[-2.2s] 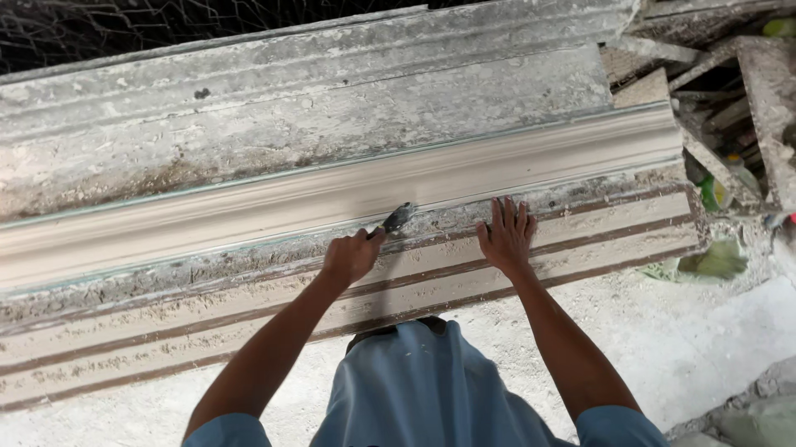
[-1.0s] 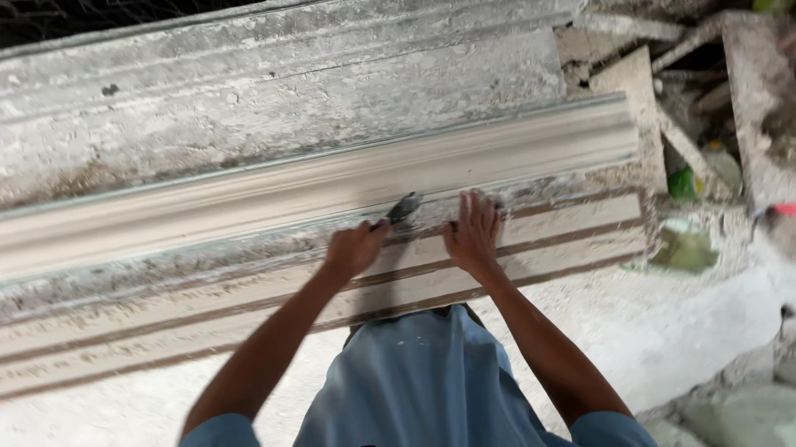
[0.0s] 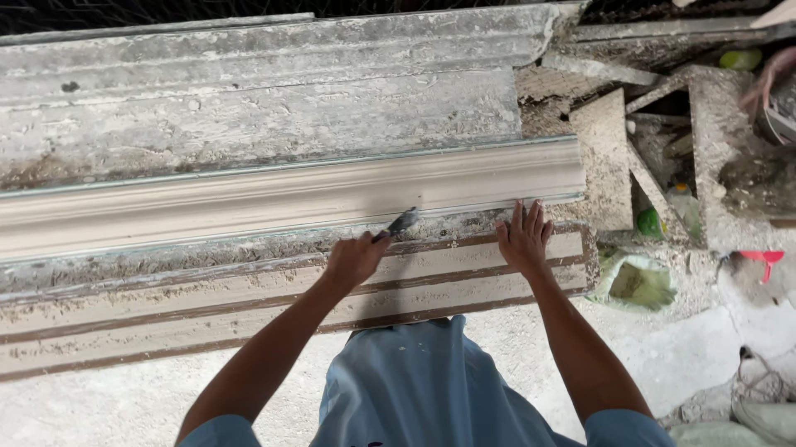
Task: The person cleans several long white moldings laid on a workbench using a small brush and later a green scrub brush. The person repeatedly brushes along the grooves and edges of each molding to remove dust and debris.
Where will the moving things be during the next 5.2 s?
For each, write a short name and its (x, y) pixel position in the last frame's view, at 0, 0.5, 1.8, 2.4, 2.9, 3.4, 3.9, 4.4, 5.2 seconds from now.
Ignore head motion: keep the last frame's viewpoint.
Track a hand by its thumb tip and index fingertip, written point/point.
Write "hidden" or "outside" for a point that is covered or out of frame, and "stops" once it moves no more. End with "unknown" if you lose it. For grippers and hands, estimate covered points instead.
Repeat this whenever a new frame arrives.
putty knife with purple handle: (392, 228) (395, 234) (571, 203) (579, 202) (607, 198) (584, 210) (570, 207) (449, 293) outside
left hand: (377, 250)/(384, 238) (384, 254)/(391, 242) (552, 225)/(558, 214) (577, 226)/(583, 214) (584, 222)/(590, 213) (570, 233)/(579, 214) (555, 229)/(574, 205) (457, 311)/(442, 298) outside
right hand: (500, 223)/(521, 202) (506, 225)/(527, 203) (614, 198)/(629, 180) (618, 202)/(623, 189) (615, 206)/(616, 192) (620, 200)/(624, 185) (619, 195)/(618, 175) (570, 201)/(556, 215) (227, 353)/(213, 354)

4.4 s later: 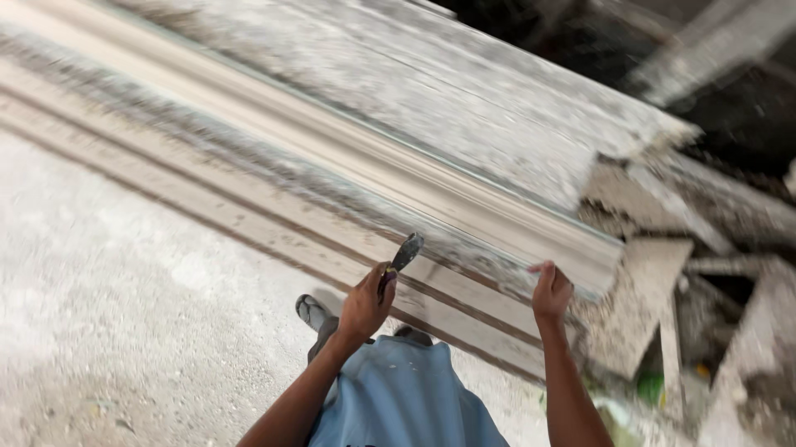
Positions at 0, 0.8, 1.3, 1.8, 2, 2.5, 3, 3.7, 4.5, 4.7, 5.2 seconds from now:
putty knife with purple handle: (396, 263) outside outside outside outside outside outside outside outside outside outside
left hand: (391, 281)/(387, 264) outside outside outside outside outside outside outside outside outside outside
right hand: (549, 260)/(531, 266) (185, 192)/(174, 185) outside outside outside outside outside outside outside outside outside

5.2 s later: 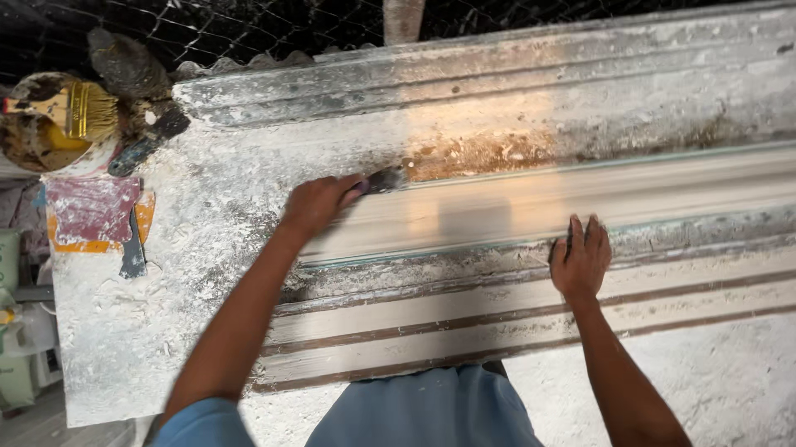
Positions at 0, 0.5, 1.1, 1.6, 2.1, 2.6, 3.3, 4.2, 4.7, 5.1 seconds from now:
putty knife with purple handle: (368, 185) (360, 193) (379, 193) (513, 178) (507, 165) (497, 184) (477, 188) (469, 171) (646, 158) (656, 147)
left hand: (362, 190)/(363, 180) (334, 218)/(357, 198) (385, 199)/(388, 191) (496, 186)/(500, 181) (502, 175)/(496, 168) (474, 204)/(491, 190) (464, 199)/(477, 191) (474, 177)/(468, 164) (633, 166)/(626, 162) (649, 153)/(642, 147)
right hand: (564, 240)/(575, 217) (564, 239)/(578, 215) (565, 243)/(578, 220) (563, 244)/(575, 220) (560, 237)/(578, 214) (695, 217)/(708, 194) (706, 225)/(711, 203) (712, 222)/(711, 203) (702, 222)/(704, 202) (713, 216)/(720, 194)

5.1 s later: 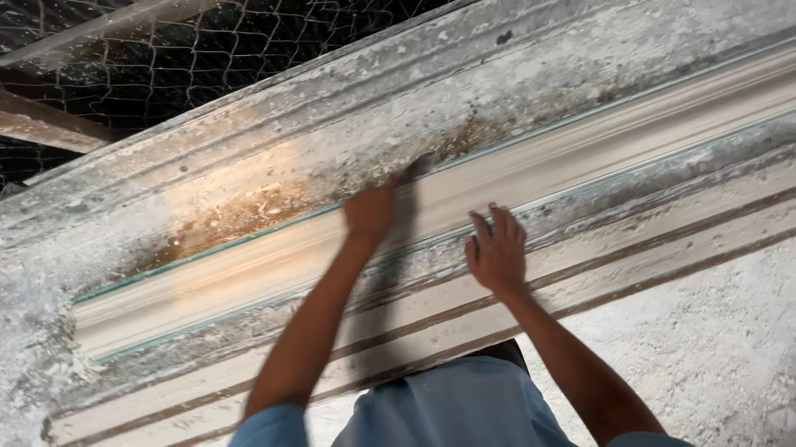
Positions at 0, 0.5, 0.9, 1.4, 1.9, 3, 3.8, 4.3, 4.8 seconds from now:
putty knife with purple handle: (403, 178) (449, 181) (505, 163) (389, 183) (486, 161) (523, 142) (620, 119) (682, 98) (793, 49)
left hand: (391, 187)/(394, 179) (419, 202)/(441, 182) (483, 183)/(506, 161) (396, 193)/(388, 184) (467, 176)/(487, 154) (532, 148)/(518, 130) (605, 135)/(623, 114) (667, 110)/(673, 97) (775, 66)/(786, 50)
right hand: (470, 238)/(476, 213) (640, 179)/(631, 172) (653, 185)/(652, 167) (644, 187)/(645, 169) (647, 189)/(648, 171) outside/(795, 111) (765, 146)/(774, 121) (779, 139)/(781, 115) (761, 145)/(760, 120)

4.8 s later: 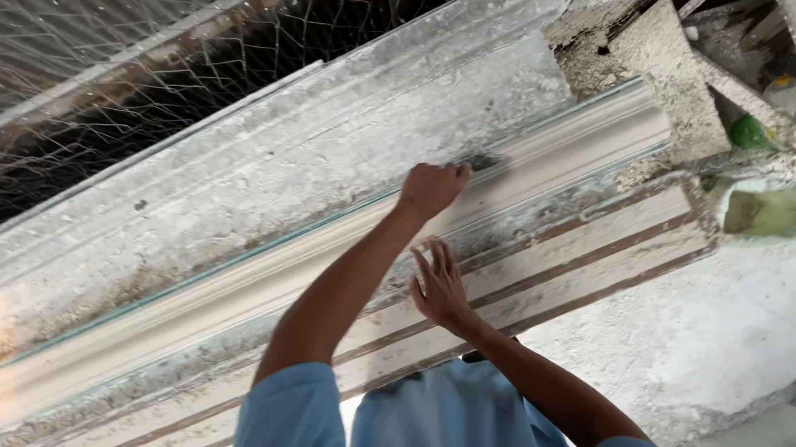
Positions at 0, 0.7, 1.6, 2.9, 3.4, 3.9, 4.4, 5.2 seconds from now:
putty knife with purple handle: (463, 166) (419, 184) (455, 181) (544, 154) (680, 101) (603, 122) (554, 150) (518, 234)
left hand: (444, 185)/(457, 167) (414, 192)/(415, 182) (448, 189)/(449, 171) (528, 170)/(542, 149) (679, 110)/(674, 104) (600, 127)/(594, 119) (541, 162)/(557, 143) (518, 259)/(505, 237)
right hand: (419, 275)/(421, 247) (650, 177)/(649, 161) (647, 185)/(654, 161) (652, 177)/(662, 154) (658, 177)/(667, 154) (656, 181)/(668, 158) (658, 180)/(664, 158) (641, 186)/(643, 167)

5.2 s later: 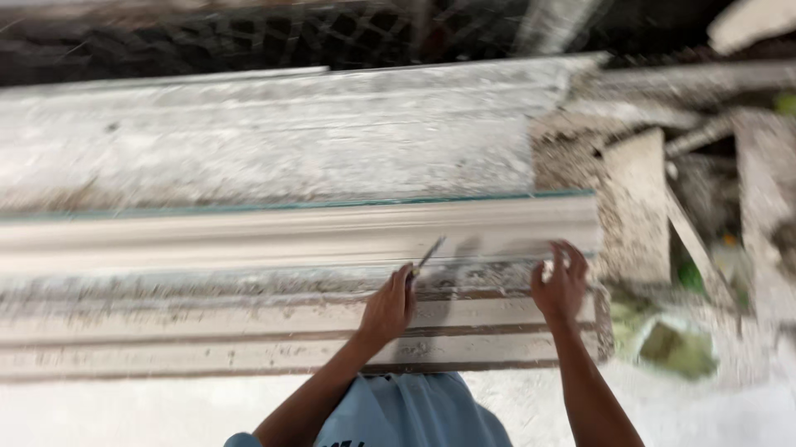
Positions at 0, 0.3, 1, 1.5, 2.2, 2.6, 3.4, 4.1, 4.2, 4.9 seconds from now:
putty knife with purple handle: (418, 266) (302, 352) outside outside outside outside outside outside outside outside
left hand: (410, 288)/(406, 264) (312, 370)/(295, 351) outside outside outside outside outside outside outside outside
right hand: (544, 263)/(552, 246) (530, 280)/(530, 266) (251, 370)/(261, 372) (69, 395)/(93, 395) outside outside outside outside outside outside

